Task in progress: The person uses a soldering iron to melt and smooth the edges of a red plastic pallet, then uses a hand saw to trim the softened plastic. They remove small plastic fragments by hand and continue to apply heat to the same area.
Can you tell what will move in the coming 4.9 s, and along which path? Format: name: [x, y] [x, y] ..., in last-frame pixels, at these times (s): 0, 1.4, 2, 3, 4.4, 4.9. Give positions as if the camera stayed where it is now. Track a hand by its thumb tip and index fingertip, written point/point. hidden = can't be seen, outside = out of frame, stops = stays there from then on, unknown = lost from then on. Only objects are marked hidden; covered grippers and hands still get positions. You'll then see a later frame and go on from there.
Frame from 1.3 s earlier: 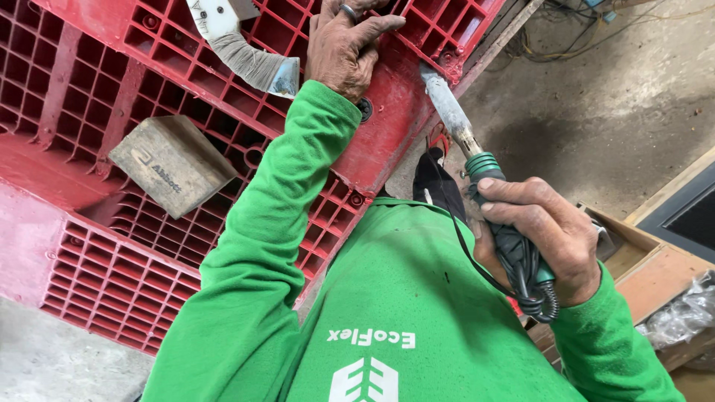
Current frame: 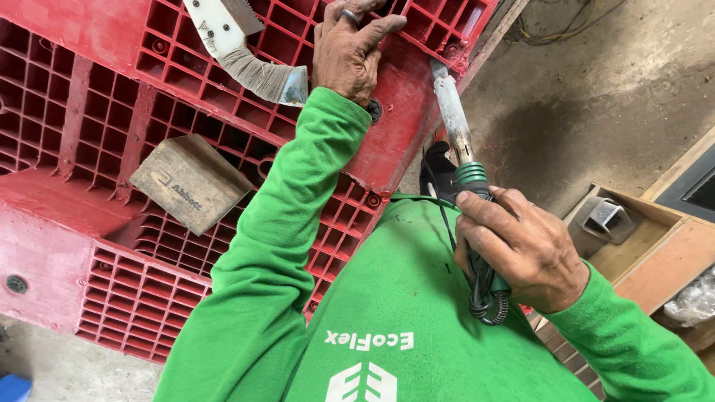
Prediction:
soldering iron with green and black handle: [470, 176] [502, 168] [516, 168] [508, 152] [463, 131] [465, 148]
left hand: [372, 49]/[401, 20] [378, 41]/[395, 19] [381, 28]/[392, 16] [380, 34]/[398, 15] [378, 39]/[406, 7] [368, 36]/outside
right hand: [464, 246]/[467, 222] [500, 224]/[503, 210] [519, 224]/[524, 212] [512, 200]/[516, 191] [463, 188]/[465, 174] [467, 197]/[472, 191]

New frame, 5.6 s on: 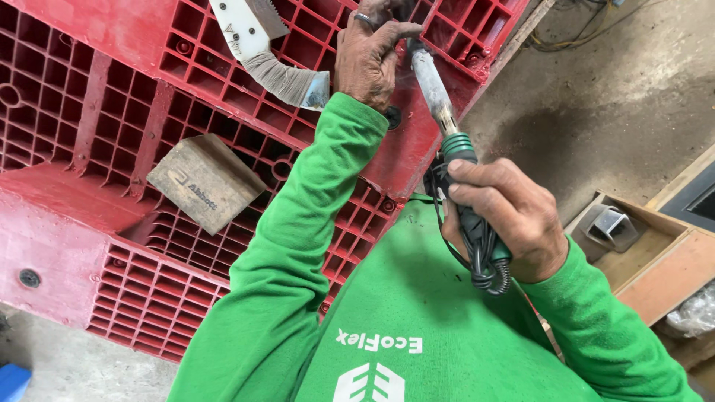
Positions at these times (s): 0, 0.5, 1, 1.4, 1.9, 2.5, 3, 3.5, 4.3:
soldering iron with green and black handle: [458, 147] [458, 136] [457, 152] [500, 149] [535, 148] [500, 150] [474, 158] [462, 159] [517, 157]
left hand: [391, 51]/[416, 29] [378, 49]/[401, 10] [387, 49]/[415, 19] [393, 50]/[421, 27] [400, 47]/[424, 23] [394, 50]/[420, 22] [390, 50]/[420, 25] [385, 55]/[412, 30] [382, 45]/[404, 25]
right hand: [451, 201]/[458, 188] [458, 194]/[462, 178] [452, 214]/[455, 198] [501, 209]/[504, 193] [534, 204]/[542, 189] [496, 217]/[503, 200] [464, 222]/[467, 201] [444, 228]/[450, 203] [512, 214]/[519, 199]

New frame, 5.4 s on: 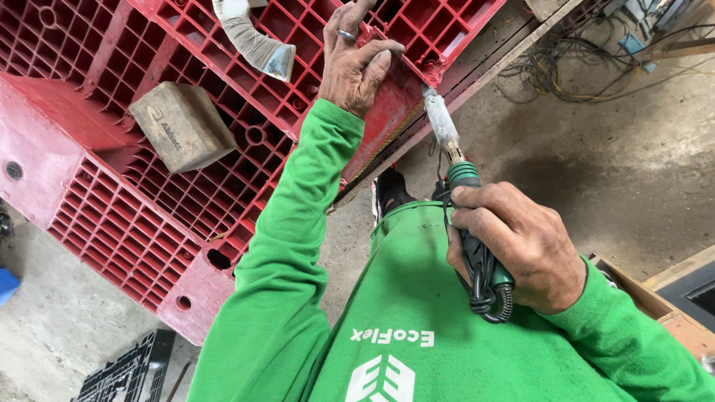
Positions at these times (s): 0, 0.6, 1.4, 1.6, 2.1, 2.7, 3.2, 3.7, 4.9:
soldering iron with green and black handle: [463, 175] [462, 174] [463, 173] [465, 174] [432, 167] [437, 173] [441, 177] [456, 189] [415, 185]
right hand: [454, 237]/[458, 217] [455, 229]/[463, 214] [463, 235]/[466, 218] [461, 232]/[466, 215] [420, 238]/[421, 210] [421, 237]/[426, 214] [423, 241]/[431, 218] [442, 239]/[450, 229] [378, 239]/[392, 220]

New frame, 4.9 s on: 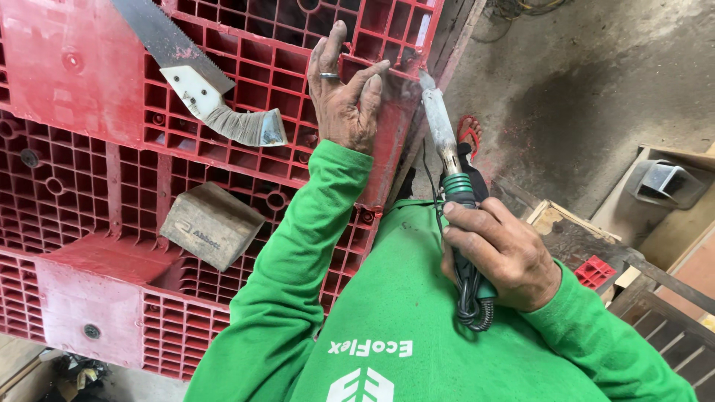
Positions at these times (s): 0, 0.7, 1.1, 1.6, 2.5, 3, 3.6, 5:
soldering iron with green and black handle: [457, 185] [479, 195] [496, 172] [486, 162] [466, 128] [456, 128] [566, 126] [567, 58]
left hand: [377, 79]/[386, 62] [380, 80]/[389, 62] [375, 76]/[382, 59] [371, 78]/[378, 65] [332, 80]/[329, 53] [313, 79]/[311, 57] [257, 102]/[254, 99] [586, 140]/[597, 144]
right hand: [447, 252]/[452, 229] [472, 251]/[478, 236] [514, 242]/[506, 220] [508, 227]/[505, 208] [484, 187]/[482, 175] [462, 195]/[459, 182] [590, 181]/[594, 163] [684, 10]/[673, 2]

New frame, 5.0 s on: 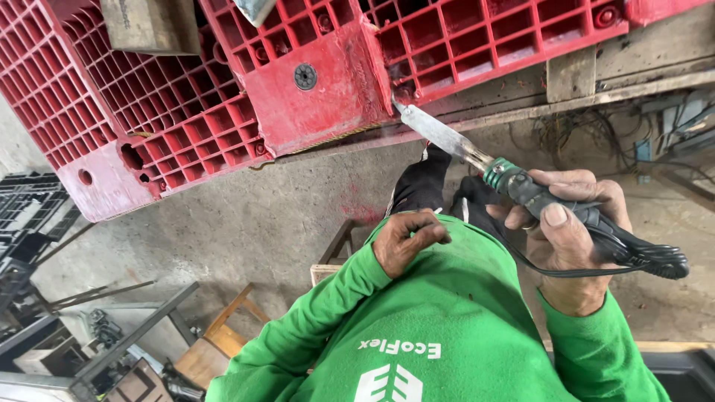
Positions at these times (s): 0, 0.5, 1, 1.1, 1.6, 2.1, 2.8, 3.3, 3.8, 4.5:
soldering iron with green and black handle: [502, 175] [529, 175] [689, 139] outside outside outside outside stops
left hand: [442, 231]/[445, 240] [462, 286]/[505, 271] [656, 251]/[697, 212] outside outside outside unknown
right hand: [557, 213]/[562, 204] [460, 261]/[484, 253] [680, 234]/outside outside outside outside unknown

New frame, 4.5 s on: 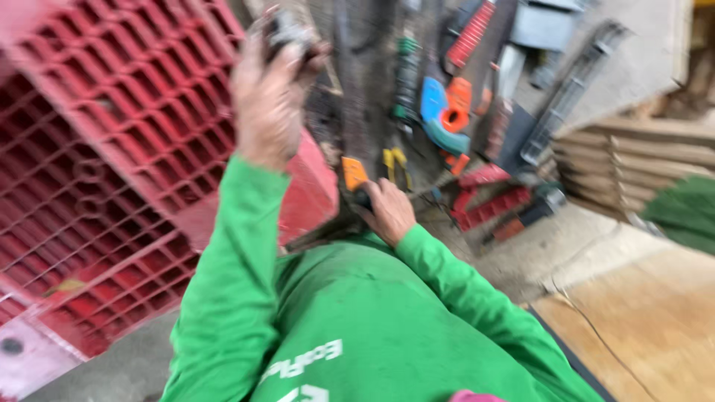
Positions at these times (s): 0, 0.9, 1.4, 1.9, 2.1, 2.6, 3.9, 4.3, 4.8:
small crumpled gray rag: [290, 36] [361, 219] [178, 332] [83, 328] [117, 321] [118, 310] hidden [129, 308] [93, 322]
left hand: [298, 53]/[286, 15] [363, 228]/[356, 203] [182, 336]/[169, 319] [89, 325]/[76, 322] [118, 322]/[110, 321] [119, 316]/[116, 314] [147, 375]/[145, 365] [128, 319]/[124, 313] [96, 329]/[92, 323]
right hand: [363, 212]/[364, 186] [377, 226]/[374, 218] [239, 288]/[237, 283] [209, 286]/[210, 283] [226, 292]/[231, 288] [241, 295]/[244, 291] [247, 294]/[245, 289] [222, 293]/[222, 290] [216, 283]/[216, 279]

